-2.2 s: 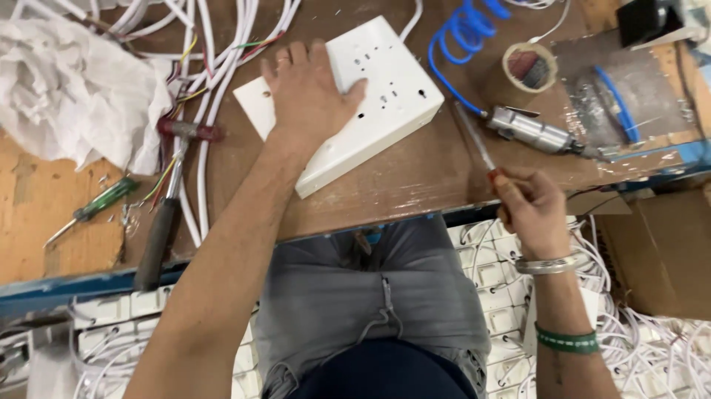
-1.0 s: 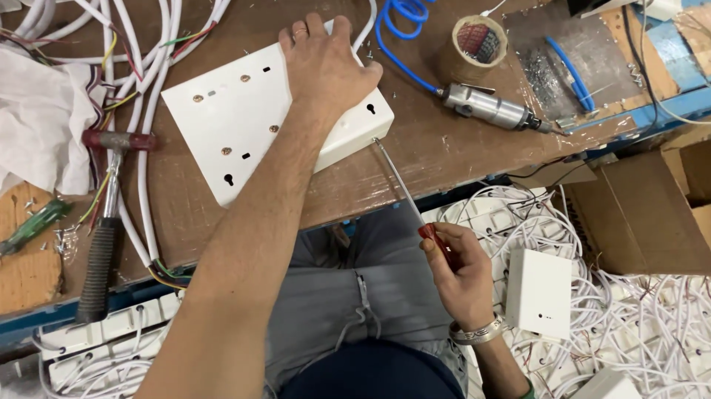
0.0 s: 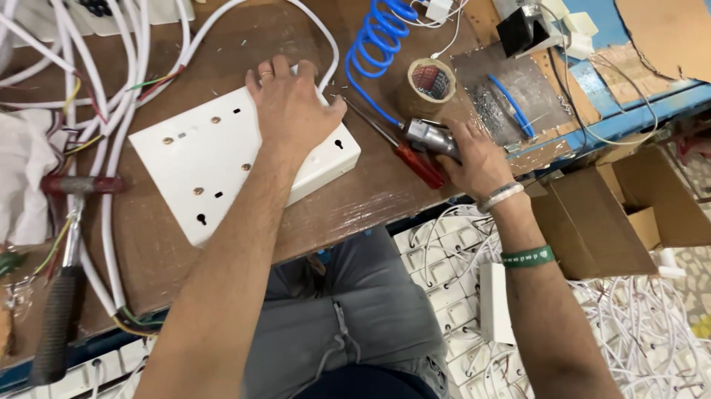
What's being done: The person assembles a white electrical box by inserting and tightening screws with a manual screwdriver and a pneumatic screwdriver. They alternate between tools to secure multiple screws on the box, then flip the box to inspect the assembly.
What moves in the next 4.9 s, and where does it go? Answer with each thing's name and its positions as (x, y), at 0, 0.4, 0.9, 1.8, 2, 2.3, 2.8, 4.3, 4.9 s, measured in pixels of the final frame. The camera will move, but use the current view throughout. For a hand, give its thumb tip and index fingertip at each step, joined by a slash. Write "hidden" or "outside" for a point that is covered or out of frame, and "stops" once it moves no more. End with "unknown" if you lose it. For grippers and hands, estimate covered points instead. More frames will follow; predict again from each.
silver pneumatic screwdriver with blue hose: (444, 141) (471, 184) (579, 255) (374, 235) (360, 230) (377, 267) (377, 263) (390, 248) (385, 242)
left hand: (334, 98)/(305, 74) (460, 210)/(461, 144) (559, 274)/(543, 191) (404, 242)/(414, 244) (372, 221)/(368, 221) (364, 216)/(379, 229) (350, 196)/(366, 195) (349, 187)/(353, 186) (310, 88)/(269, 87)
right hand: (448, 160)/(447, 120) (472, 189)/(482, 164) (573, 282)/(632, 225) (407, 252)/(391, 229) (392, 247)/(381, 227) (406, 265)/(377, 271) (405, 251)/(374, 263) (414, 236)/(390, 251) (407, 226)/(390, 266)

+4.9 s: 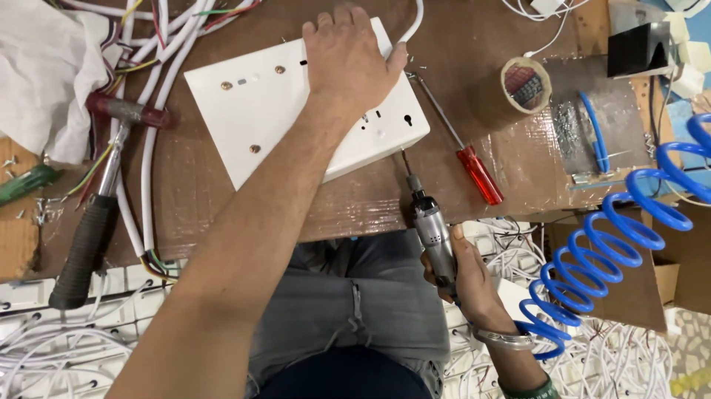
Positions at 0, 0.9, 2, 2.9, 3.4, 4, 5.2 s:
white electrical box with cable: (308, 109) (307, 107) (325, 99) (312, 131) (347, 165) (347, 168) (357, 196)
silver pneumatic screwdriver with blue hose: (433, 236) (433, 233) (570, 165) (553, 194) stops
left hand: (399, 42)/(352, 28) (398, 45)/(352, 24) (317, 50)/(263, 37) (322, 108)/(256, 66) (354, 217)/(331, 179) (358, 232)/(338, 209) (288, 271)/(217, 197)
right hand: (462, 226)/(427, 260) (455, 225)/(429, 254) (559, 187)/(592, 177) (381, 118)/(410, 94) (410, 200)/(446, 158) (420, 198)/(451, 159) (466, 182)/(468, 180)

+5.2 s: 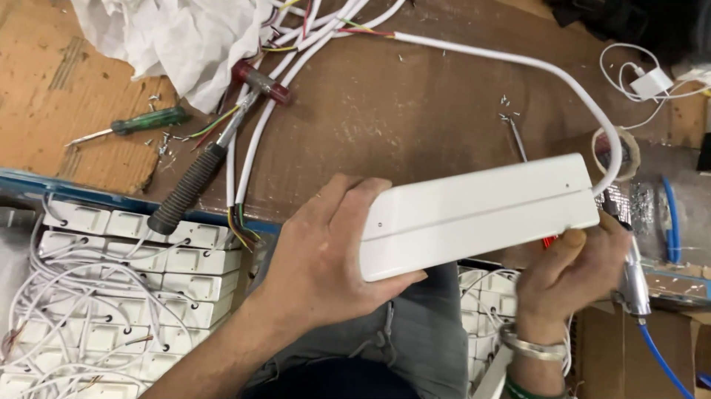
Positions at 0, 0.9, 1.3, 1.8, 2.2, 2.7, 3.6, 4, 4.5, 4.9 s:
white electrical box with cable: (475, 218) (461, 211) (477, 203) (497, 225) (503, 202) (499, 180) (503, 184) (480, 183) (475, 181) (480, 188)
left hand: (412, 268)/(389, 186) (408, 257)/(384, 182) (440, 245)/(432, 168) (447, 265)/(449, 181) (464, 241)/(473, 153) (485, 236)/(506, 129) (542, 231)/(561, 160) (538, 245)/(548, 157) (537, 247)/(544, 155) (535, 245)/(552, 165)
right hand: (583, 234)/(572, 232) (447, 199)/(438, 179) (464, 197)/(458, 173) (504, 225)/(529, 171) (533, 189)/(554, 165) (663, 176)/(607, 160) (670, 213)/(592, 183) (439, 364)/(437, 375) unknown

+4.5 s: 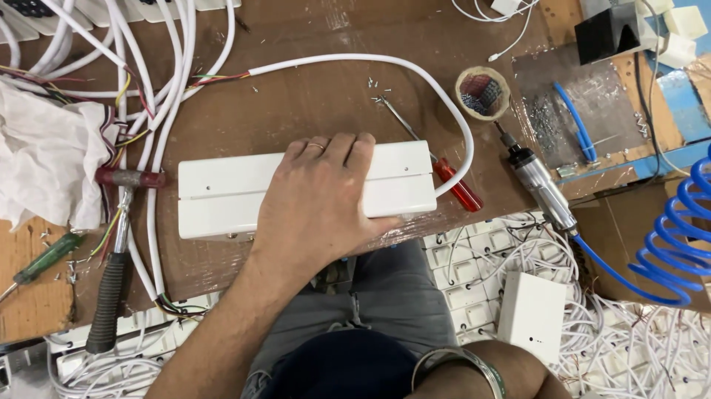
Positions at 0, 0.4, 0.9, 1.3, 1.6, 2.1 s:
left hand: (399, 221)/(359, 138) (394, 222)/(365, 147) (381, 226)/(361, 145) (374, 229)/(354, 170) (366, 229)/(352, 167) (375, 228)/(364, 161)

